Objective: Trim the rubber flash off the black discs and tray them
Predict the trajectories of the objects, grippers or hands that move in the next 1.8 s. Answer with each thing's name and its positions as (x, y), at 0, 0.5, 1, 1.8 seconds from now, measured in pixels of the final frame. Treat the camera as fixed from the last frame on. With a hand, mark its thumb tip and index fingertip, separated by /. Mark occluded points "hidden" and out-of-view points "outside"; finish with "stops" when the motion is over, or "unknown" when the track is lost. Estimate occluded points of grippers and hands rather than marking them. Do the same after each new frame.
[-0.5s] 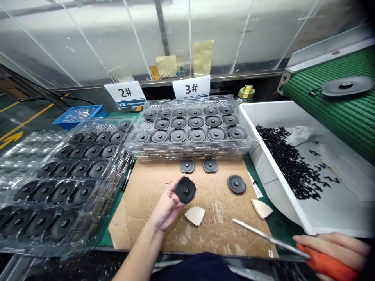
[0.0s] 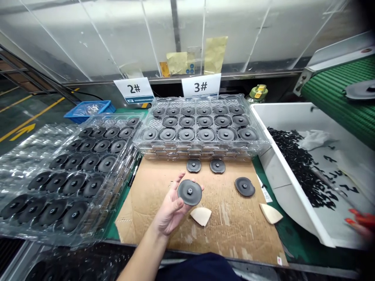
black rubber disc: (189, 192) (193, 189) (180, 151) hidden
left hand: (183, 200)/(184, 175) (200, 202)/(182, 175) (178, 169)/(166, 157) (170, 162)/(175, 161)

